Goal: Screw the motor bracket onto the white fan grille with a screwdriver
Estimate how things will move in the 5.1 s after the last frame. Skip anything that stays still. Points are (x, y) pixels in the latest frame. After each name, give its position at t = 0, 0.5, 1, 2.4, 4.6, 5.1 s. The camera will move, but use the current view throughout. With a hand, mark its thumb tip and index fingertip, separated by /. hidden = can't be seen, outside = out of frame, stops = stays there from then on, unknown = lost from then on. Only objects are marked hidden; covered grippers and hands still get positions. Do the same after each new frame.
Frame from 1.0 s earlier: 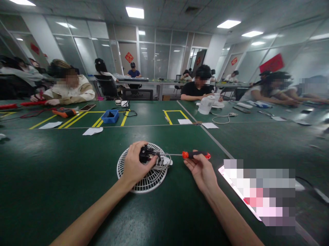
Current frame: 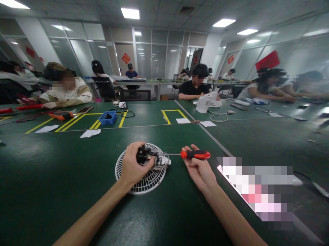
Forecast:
white fan grille with motor: (141, 168) (143, 167) (142, 167) (145, 171) (16, 214) (16, 214)
red and black screwdriver: (187, 154) (186, 153) (188, 154) (166, 152) (176, 156) (176, 156)
right hand: (189, 163)/(193, 147) (188, 155)/(192, 151) (191, 153)/(195, 153) (173, 166)/(166, 155) (172, 166)/(170, 156) (172, 166)/(169, 157)

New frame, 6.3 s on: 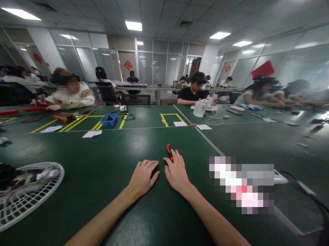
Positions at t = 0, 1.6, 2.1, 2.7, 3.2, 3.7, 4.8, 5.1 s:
white fan grille with motor: (26, 190) (26, 190) (77, 173) (95, 167) (132, 163) (138, 162) stops
right hand: (168, 166)/(164, 160) (155, 176)/(151, 164) (149, 177)/(151, 164) (153, 175)/(149, 166) (155, 179)/(151, 181) (155, 181)/(151, 183) (158, 176)/(154, 177) (160, 174)/(154, 172)

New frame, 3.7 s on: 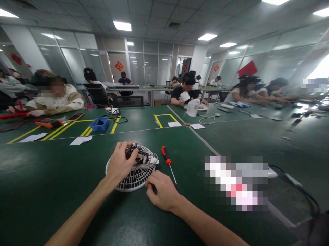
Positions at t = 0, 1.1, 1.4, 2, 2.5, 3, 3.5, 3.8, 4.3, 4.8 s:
left hand: (135, 148)/(134, 146) (139, 175)/(140, 171) (142, 181)/(146, 177) (144, 182)/(151, 179) (144, 181)/(147, 181) (143, 181)/(146, 182) (143, 180)/(147, 179) (143, 180)/(146, 179) (143, 182)/(143, 183) (144, 182)/(144, 183)
right hand: (150, 187)/(146, 189) (153, 181)/(149, 183) (155, 178)/(149, 177) (152, 184)/(146, 171) (150, 184)/(144, 171) (150, 185)/(144, 174) (151, 182)/(146, 171) (161, 168)/(157, 162) (165, 165)/(164, 158) (164, 165)/(165, 161)

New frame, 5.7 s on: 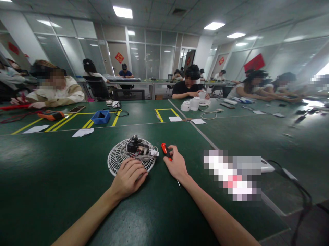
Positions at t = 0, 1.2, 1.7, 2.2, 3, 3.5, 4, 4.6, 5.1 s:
red and black screwdriver: (168, 154) (172, 153) (171, 154) (171, 154) (171, 153) (171, 152) (160, 151) (158, 154) (161, 151)
small black screw: hidden hidden hidden hidden hidden hidden (128, 152) (121, 143) (126, 136)
left hand: (145, 171)/(146, 171) (141, 170)/(145, 170) (140, 171)/(143, 171) (141, 171)/(143, 171) (139, 171)/(143, 171) (139, 170)/(142, 170) (127, 154)/(126, 151) (120, 144)/(118, 140) (127, 136)/(125, 134)
right hand: (167, 157)/(166, 149) (168, 149)/(184, 140) (168, 149)/(183, 141) (168, 149)/(183, 141) (168, 149)/(183, 141) (174, 148)/(183, 141) (167, 149)/(173, 147) (161, 159)/(163, 153) (166, 154)/(165, 155)

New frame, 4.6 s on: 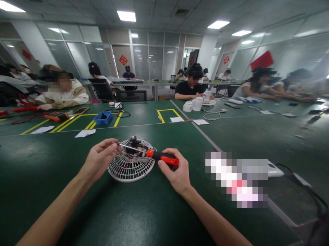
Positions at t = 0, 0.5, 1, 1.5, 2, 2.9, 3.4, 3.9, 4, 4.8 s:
red and black screwdriver: (155, 155) (158, 153) (160, 149) (162, 148) (161, 153) (162, 153) (163, 155) (167, 152) (169, 151) (163, 156)
small black screw: (119, 143) (124, 137) (125, 137) (128, 137) (129, 135) (130, 135) (131, 137) (137, 128) (140, 126) hidden
left hand: (117, 144)/(116, 141) (124, 137)/(123, 135) (126, 138)/(125, 134) (127, 137)/(128, 136) (128, 135)/(128, 135) (130, 133)/(130, 133) (132, 136)/(132, 137) (126, 129)/(128, 130) (134, 133)/(134, 131) (130, 148)/(131, 142)
right hand: (159, 161)/(161, 155) (164, 155)/(163, 156) (165, 155)/(167, 149) (168, 151)/(167, 147) (166, 153)/(164, 156) (166, 156)/(165, 155) (168, 157)/(166, 157) (173, 153)/(171, 155) (175, 152)/(172, 154) (168, 154)/(168, 160)

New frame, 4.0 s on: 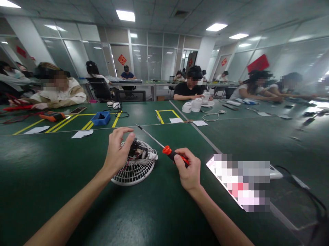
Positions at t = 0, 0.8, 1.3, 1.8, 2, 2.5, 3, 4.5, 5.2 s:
white fan grille with motor: (132, 163) (125, 167) stops
red and black screwdriver: (170, 153) (163, 158) (168, 160) (168, 161) (168, 161) (168, 161) (169, 160) (169, 164) (169, 163)
left hand: (134, 135)/(134, 132) (129, 150)/(130, 143) (129, 153)/(131, 142) (129, 153)/(131, 142) (129, 154)/(131, 142) (131, 154)/(132, 142) (133, 153)/(133, 144) stops
right hand: (176, 154)/(173, 156) (169, 157)/(169, 162) (173, 157)/(175, 164) (174, 158)/(175, 164) (173, 158)/(174, 165) (171, 158)/(174, 165) (169, 163)/(172, 162) (168, 162)/(172, 170) (168, 161)/(172, 165)

